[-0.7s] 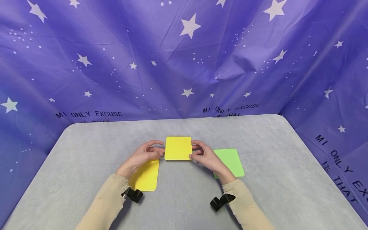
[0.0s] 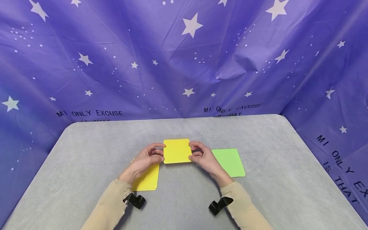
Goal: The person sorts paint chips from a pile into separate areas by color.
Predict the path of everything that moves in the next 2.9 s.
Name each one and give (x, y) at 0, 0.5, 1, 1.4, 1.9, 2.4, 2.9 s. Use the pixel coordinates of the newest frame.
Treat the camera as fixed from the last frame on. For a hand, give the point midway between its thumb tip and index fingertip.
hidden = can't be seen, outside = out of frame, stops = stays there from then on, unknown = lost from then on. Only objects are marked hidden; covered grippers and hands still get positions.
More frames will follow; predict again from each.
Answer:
yellow square paint chip: (177, 151) (173, 153) (166, 157) (161, 158) (155, 163) (145, 169) (143, 174)
left hand: (166, 154) (162, 156) (154, 159) (149, 161) (142, 165) (133, 171) (126, 171)
right hand: (191, 152) (187, 154) (180, 157) (176, 159) (169, 165) (160, 172) (159, 174)

